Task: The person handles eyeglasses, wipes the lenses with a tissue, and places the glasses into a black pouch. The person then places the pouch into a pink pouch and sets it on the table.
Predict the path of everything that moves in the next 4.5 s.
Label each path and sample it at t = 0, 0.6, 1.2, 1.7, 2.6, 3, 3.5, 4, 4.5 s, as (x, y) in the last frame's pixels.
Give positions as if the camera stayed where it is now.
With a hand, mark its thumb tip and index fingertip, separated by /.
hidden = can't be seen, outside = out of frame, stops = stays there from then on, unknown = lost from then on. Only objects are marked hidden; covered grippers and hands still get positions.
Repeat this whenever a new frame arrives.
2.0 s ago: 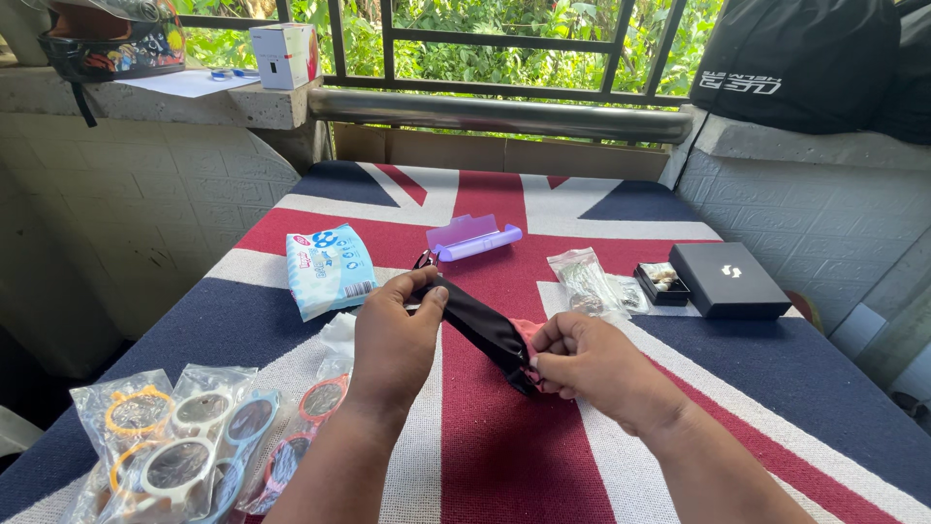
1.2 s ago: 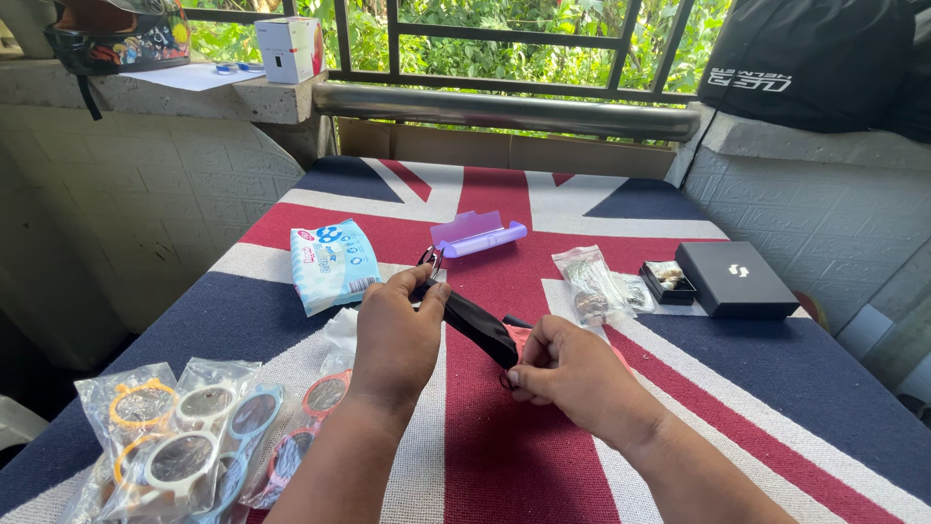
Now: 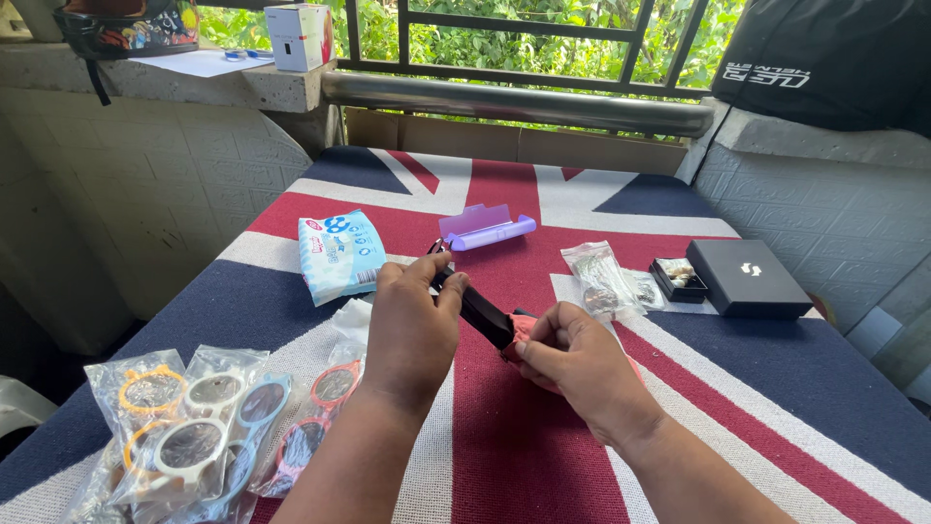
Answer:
black fabric pouch: (482, 311) (485, 308) (500, 288) (500, 286) (507, 294) (507, 296) (507, 297) (509, 292) (514, 299)
pink GM drawstring pouch: (524, 338) (533, 355) (544, 337) (544, 335) (562, 382) (559, 381) (560, 382) (569, 374) (569, 384)
left hand: (464, 275)/(448, 259) (472, 283)/(465, 265) (489, 276)/(484, 257) (491, 282)/(491, 255) (497, 283)/(498, 260) (500, 291)/(504, 266) (497, 285)/(500, 262) (501, 288)/(504, 265) (507, 291)/(515, 272)
right hand: (520, 340)/(531, 339) (525, 337)/(532, 337) (522, 368)/(544, 294) (515, 355)/(531, 302) (552, 330)/(546, 324) (549, 335)/(530, 312) (546, 335)/(536, 324) (560, 316)/(553, 307) (549, 327)/(540, 318)

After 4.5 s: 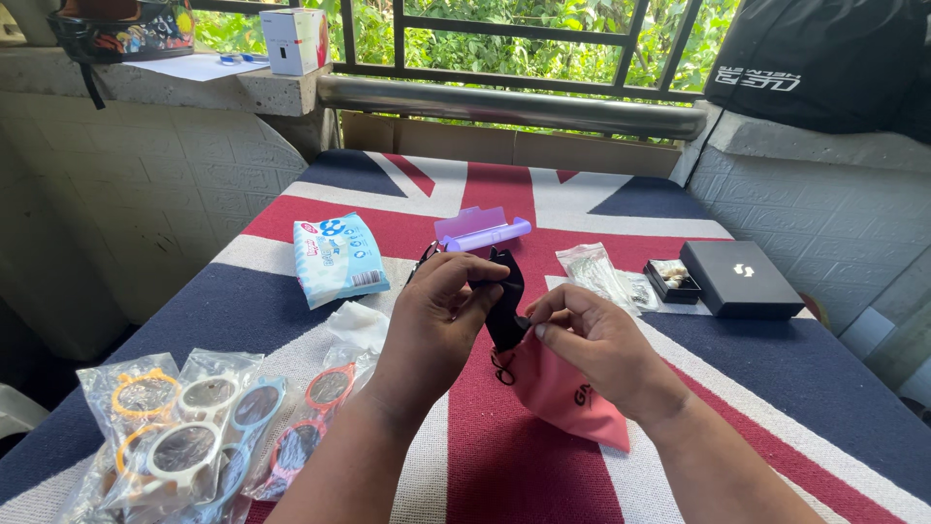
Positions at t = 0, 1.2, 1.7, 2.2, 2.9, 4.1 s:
pink GM drawstring pouch: (560, 386) (555, 367) (555, 368) (556, 375) (545, 397) (550, 377)
left hand: (497, 294)/(504, 275) (497, 299)/(500, 280) (507, 304)/(501, 289) (510, 332)/(500, 314) (486, 317)/(483, 301) (500, 317)/(512, 306)
right hand: (540, 329)/(531, 320) (554, 304)/(546, 301) (554, 308)/(548, 303) (544, 310)/(539, 306) (544, 327)/(523, 298) (577, 292)/(561, 292)

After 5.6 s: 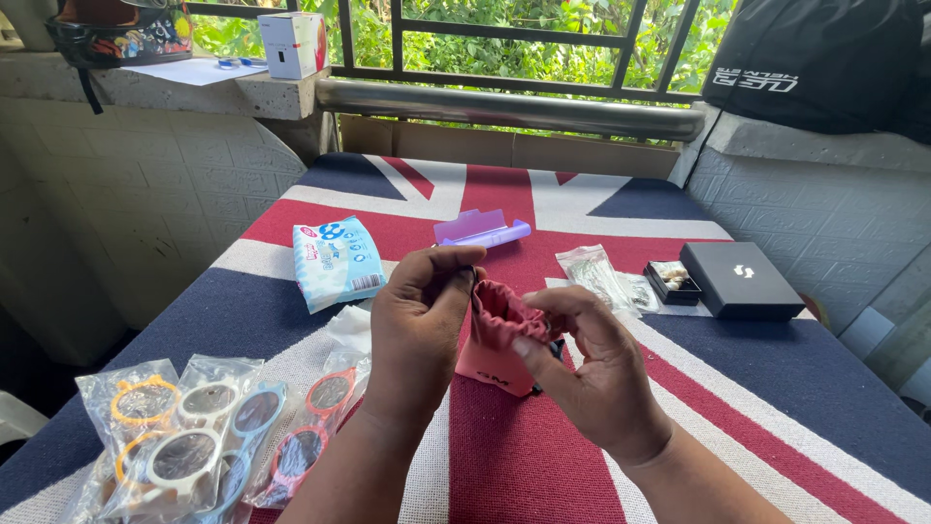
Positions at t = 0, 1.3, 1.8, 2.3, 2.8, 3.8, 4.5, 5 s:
pink GM drawstring pouch: (499, 346) (515, 364) (514, 364) (513, 360) (547, 384) (488, 362) (516, 311) (513, 274)
left hand: (466, 274)/(478, 257) (498, 281)/(509, 277) (455, 266)/(460, 254) (399, 249)/(400, 227) (533, 306)/(500, 263) (450, 272)/(449, 275) (459, 300)/(447, 282) (452, 241)/(448, 226)
right hand: (519, 349)/(528, 308) (525, 348)/(531, 286) (545, 328)/(538, 320) (544, 319)/(537, 308) (576, 294)/(565, 284) (487, 392)/(476, 384) (582, 298)/(571, 307) (639, 301)/(618, 302)

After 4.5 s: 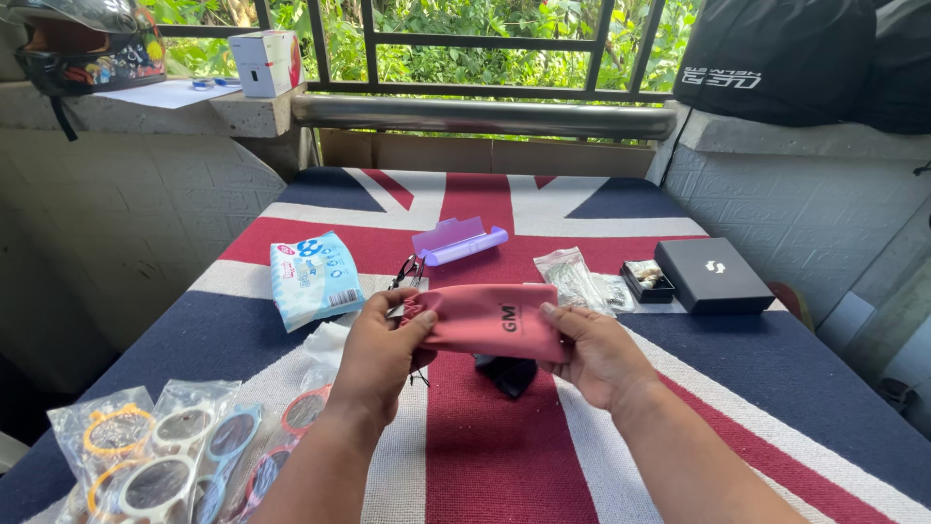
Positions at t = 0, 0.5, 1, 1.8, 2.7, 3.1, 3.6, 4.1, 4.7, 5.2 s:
pink GM drawstring pouch: (487, 322) (487, 283) (513, 290) (535, 277) stops
dark navy cleaning cloth: (506, 374) (506, 374) (506, 374) (506, 374) (510, 362) (506, 336) (504, 330) (516, 331) (505, 329) (503, 323)
left hand: (429, 314)/(418, 296) (423, 255)/(419, 240) (502, 236)/(512, 233) (503, 293)/(522, 286) (499, 351)/(483, 329) (483, 319)/(476, 316) (464, 310)/(454, 306) (478, 311)/(463, 317) (468, 332)/(482, 288) (469, 313)/(478, 288)
right hand: (551, 305)/(542, 314) (609, 305)/(589, 307) (587, 298)/(561, 295) (570, 301)/(553, 305) (522, 354)/(548, 361) (538, 315)/(532, 321) (555, 303)/(536, 304) (564, 297)/(548, 301) (542, 325)/(541, 293) (543, 316)/(528, 296)

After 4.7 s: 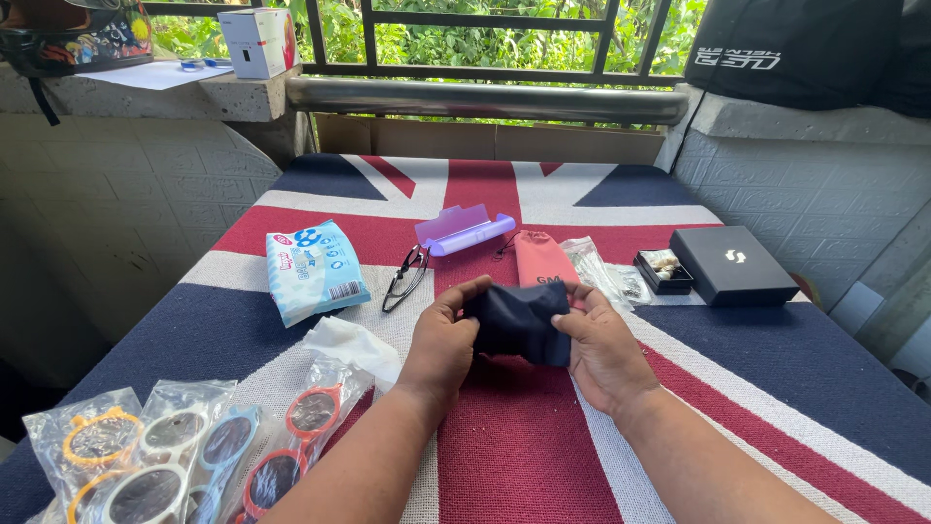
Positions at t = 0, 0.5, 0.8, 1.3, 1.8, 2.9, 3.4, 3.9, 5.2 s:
dark navy cleaning cloth: (519, 322) (515, 316) (513, 318) (486, 295) (522, 336) (503, 337) (510, 318) (512, 325) (604, 324)
black-framed eyeglasses: (404, 278) (404, 278) (404, 278) (404, 278) (404, 278) (404, 278) (404, 278) (404, 278) (416, 262)
left hand: (476, 324)/(491, 278) (477, 305)/(486, 277) (474, 311)/(479, 271) (509, 337)/(526, 278) (478, 284)/(478, 274) (468, 311)/(462, 280) (457, 299)/(456, 262) (458, 290)/(471, 273) (427, 293)/(419, 289)
right hand: (555, 316)/(553, 282) (556, 306)/(539, 286) (555, 312)/(540, 282) (566, 291)/(510, 301) (547, 311)/(532, 299) (549, 316)/(531, 309) (558, 303)/(542, 295) (564, 297)/(547, 306) (562, 308)/(559, 303)

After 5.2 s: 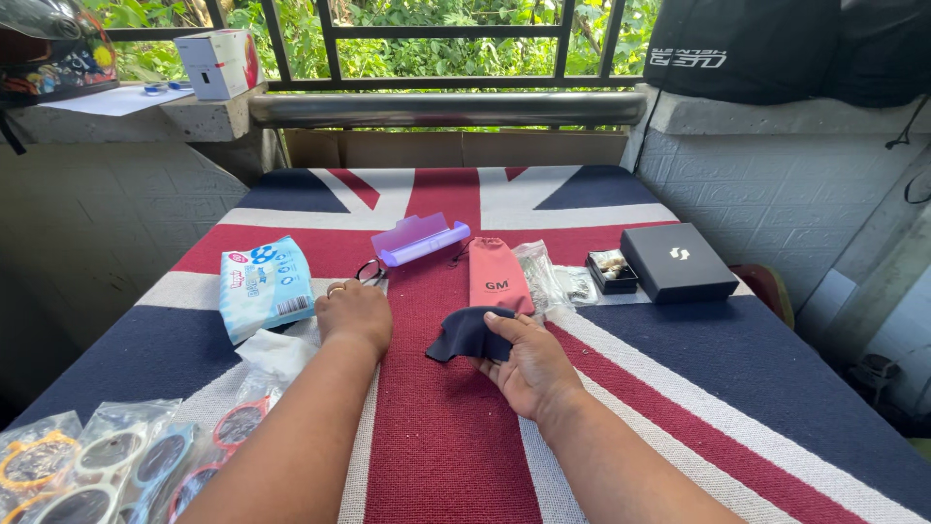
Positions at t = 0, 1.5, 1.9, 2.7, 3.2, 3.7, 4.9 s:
dark navy cleaning cloth: (471, 335) (482, 318) (439, 324) (454, 334) (429, 333) (452, 333) (434, 325)
black-framed eyeglasses: (364, 275) (433, 342) (434, 345) (443, 360) (428, 344) (393, 316) (407, 338)
left hand: (372, 305)/(367, 302) (420, 329)/(433, 325) (422, 337)/(437, 330) (435, 347)/(443, 338) (418, 334)/(427, 326) (378, 301)/(385, 305) (338, 295)/(351, 297)
right hand: (492, 314)/(494, 309) (504, 304)/(476, 298) (469, 319)/(451, 307) (484, 303)/(458, 312) (458, 316)/(429, 320) (471, 323)/(458, 322) (479, 305)/(467, 318)

